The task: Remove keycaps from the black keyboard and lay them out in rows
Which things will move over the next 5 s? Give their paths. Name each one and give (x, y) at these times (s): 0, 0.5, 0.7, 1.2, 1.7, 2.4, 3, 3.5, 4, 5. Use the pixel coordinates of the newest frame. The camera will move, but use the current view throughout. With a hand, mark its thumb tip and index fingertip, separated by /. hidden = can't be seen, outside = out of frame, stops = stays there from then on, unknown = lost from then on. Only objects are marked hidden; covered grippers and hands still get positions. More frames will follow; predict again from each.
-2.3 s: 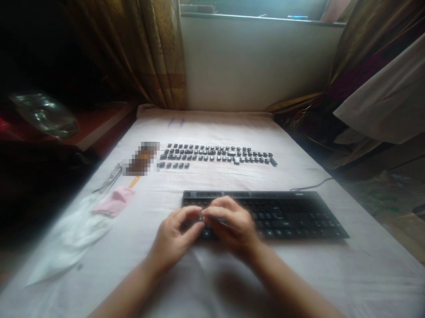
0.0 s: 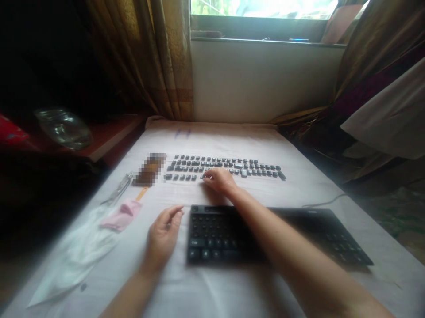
wire keycap puller: (257, 223) (257, 223) (257, 223) (257, 223) (261, 223) (286, 213) (269, 222) (266, 224) (284, 213) (282, 238)
black keycap: hidden hidden hidden hidden hidden hidden hidden (248, 241) (255, 225) (240, 233)
left hand: (180, 214)/(182, 208) (181, 215)/(184, 209) (181, 215)/(184, 208) (183, 216)/(185, 209) (183, 215)/(182, 208) (187, 214)/(185, 204) (190, 215)/(189, 207) (196, 222)/(193, 204) (196, 223)/(195, 204) (232, 240)/(232, 234)
right hand: (205, 179)/(202, 178) (203, 179)/(202, 177) (204, 179)/(202, 176) (248, 189)/(242, 190) (258, 220)/(249, 221) (266, 215)/(262, 214) (253, 226)/(249, 227) (251, 227)/(248, 232) (261, 220)/(256, 222) (255, 238)/(250, 237)

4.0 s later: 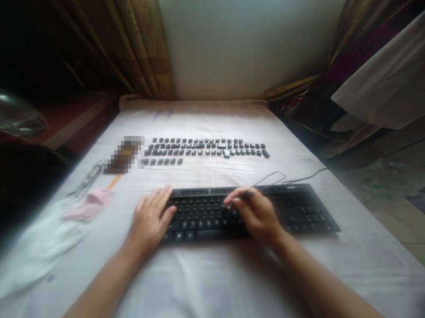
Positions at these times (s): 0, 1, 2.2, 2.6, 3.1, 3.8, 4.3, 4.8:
wire keycap puller: (246, 194) (233, 224) (236, 203) hidden hidden hidden hidden hidden
black keycap: (226, 208) (209, 217) (192, 209) (189, 208) (183, 189) (186, 163) stops
left hand: (171, 209)/(172, 190) (204, 223)/(205, 218) (188, 215)/(192, 201) (184, 215)/(190, 201) (169, 203)/(172, 187) (152, 191)/(154, 181) stops
right hand: (232, 201)/(227, 204) (221, 221)/(214, 221) (232, 202)/(222, 200) (189, 211)/(189, 208) (187, 190)/(185, 186) (187, 165)/(187, 162) (194, 161)/(191, 158) (242, 182)/(234, 184)

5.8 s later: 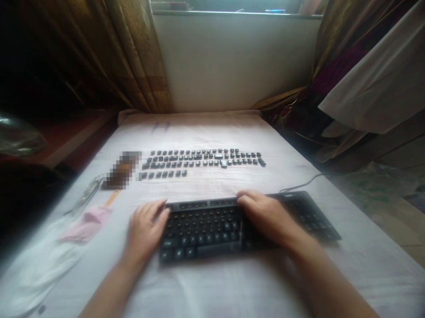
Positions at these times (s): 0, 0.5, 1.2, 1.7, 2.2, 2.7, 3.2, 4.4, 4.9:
wire keycap puller: (243, 210) (254, 191) (237, 209) (226, 216) (226, 215) (230, 217) (230, 220) (225, 222) (218, 222)
black keycap: hidden hidden (219, 231) (219, 231) (219, 231) (216, 232) (205, 226) (189, 226) (187, 225)
left hand: (166, 210)/(166, 203) (163, 213)/(167, 205) (155, 211)/(159, 202) (156, 211)/(158, 202) (164, 214)/(164, 198) (200, 254)/(196, 213) (204, 250)/(202, 223) (188, 230)/(189, 221) (185, 230)/(188, 217)
right hand: (246, 205)/(237, 207) (244, 199)/(246, 194) (227, 215)/(225, 216) (218, 221)/(218, 225) (218, 219)/(217, 222) (222, 219)/(220, 222) (222, 221)/(218, 221) (231, 209)/(219, 206) (228, 210)/(222, 212)

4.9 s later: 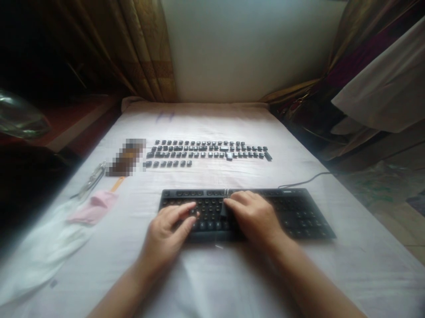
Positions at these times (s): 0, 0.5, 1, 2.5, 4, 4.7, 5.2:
wire keycap puller: (225, 210) (222, 201) (222, 201) (222, 201) (253, 188) (244, 196) (236, 203)
black keycap: (193, 212) (197, 215) (200, 174) (196, 163) stops
left hand: (191, 217)/(194, 206) (192, 222)/(199, 208) (172, 205)/(173, 190) (154, 191)/(156, 184) (160, 193)/(161, 188) stops
right hand: (234, 201)/(226, 202) (202, 219)/(200, 213) (203, 179)/(200, 176) (218, 166)/(213, 166) (238, 198)/(240, 195) (234, 205)/(234, 203) (230, 208)/(229, 212)

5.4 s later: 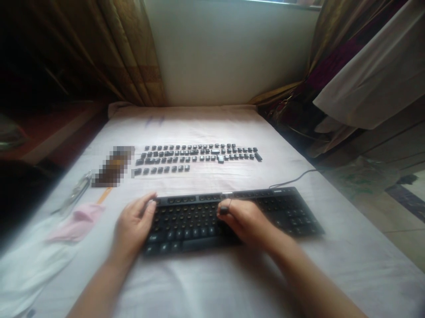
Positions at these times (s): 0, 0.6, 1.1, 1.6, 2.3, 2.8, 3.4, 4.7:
wire keycap puller: (224, 210) (232, 207) (237, 200) (221, 222) (218, 225) (214, 222) (208, 214) (208, 214)
black keycap: hidden (223, 221) (223, 213) (199, 232) (186, 220) (184, 219) (191, 226) (194, 168)
left hand: (152, 203)/(155, 195) (157, 203)/(159, 196) (166, 212)/(166, 200) (200, 242)/(200, 226) (184, 227)/(186, 216) (182, 225)/(184, 214) (185, 233)/(193, 217) (144, 201)/(146, 192)
right hand: (221, 213)/(220, 218) (225, 212)/(223, 213) (226, 207)/(228, 209) (210, 227)/(208, 230) (212, 221)/(201, 217) (214, 209)/(206, 206) (196, 233)/(191, 222) (196, 168)/(196, 168)

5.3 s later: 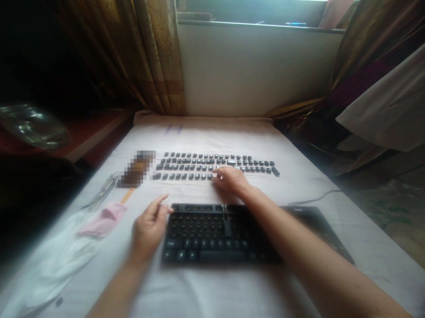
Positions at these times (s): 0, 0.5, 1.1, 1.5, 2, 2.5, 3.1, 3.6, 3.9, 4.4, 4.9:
wire keycap puller: (227, 227) (227, 227) (231, 231) (295, 202) (275, 210) (264, 219) (254, 225) (266, 221) (273, 215) (267, 214) (268, 223)
left hand: (166, 205)/(165, 196) (167, 206)/(167, 197) (167, 207)/(168, 197) (167, 206)/(167, 197) (169, 207)/(169, 200) (170, 207)/(170, 201) (175, 210)/(175, 201) stops
right hand: (214, 178)/(212, 175) (236, 209)/(226, 211) (231, 221)/(228, 224) (270, 202)/(268, 201) (261, 218)/(259, 215) (255, 225)/(251, 226) (250, 228)/(248, 236) (257, 224)/(253, 229) (257, 219)/(254, 223) (269, 222)/(259, 210) (276, 230)/(271, 225)

